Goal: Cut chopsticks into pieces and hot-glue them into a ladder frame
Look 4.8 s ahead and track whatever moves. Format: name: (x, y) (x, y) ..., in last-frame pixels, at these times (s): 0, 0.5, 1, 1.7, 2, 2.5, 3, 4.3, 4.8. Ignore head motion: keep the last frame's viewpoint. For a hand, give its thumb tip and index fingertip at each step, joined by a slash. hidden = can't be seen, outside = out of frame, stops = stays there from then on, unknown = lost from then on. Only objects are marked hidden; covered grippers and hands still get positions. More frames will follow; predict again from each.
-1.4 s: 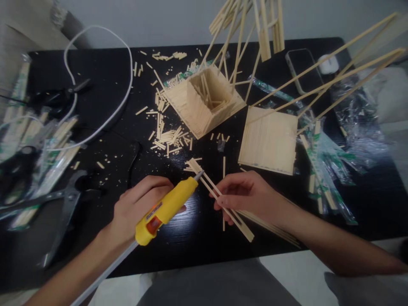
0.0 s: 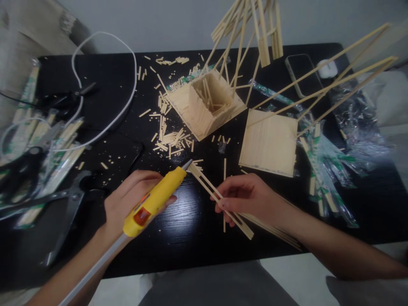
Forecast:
yellow hot glue gun: (156, 200) (165, 207) (149, 195) (129, 186) (132, 194) (134, 194) (135, 193) (147, 196) (151, 200)
narrow chopstick ladder frame: (221, 201) (221, 201) (220, 198) (236, 171) (227, 174) (227, 174) (228, 173) (219, 192) (219, 192)
left hand: (168, 195)/(165, 185) (179, 204)/(174, 192) (167, 193)/(162, 183) (131, 203)/(155, 185) (132, 211)/(152, 205) (144, 208)/(155, 204) (147, 203)/(153, 202) (168, 197)/(162, 189) (171, 199)/(165, 187)
right hand: (217, 203)/(215, 201) (218, 203)/(215, 200) (218, 201)/(214, 198) (236, 175)/(228, 173) (232, 175)/(222, 172) (232, 174)/(223, 171) (233, 173)/(224, 171) (216, 200)/(215, 195) (216, 199)/(216, 194)

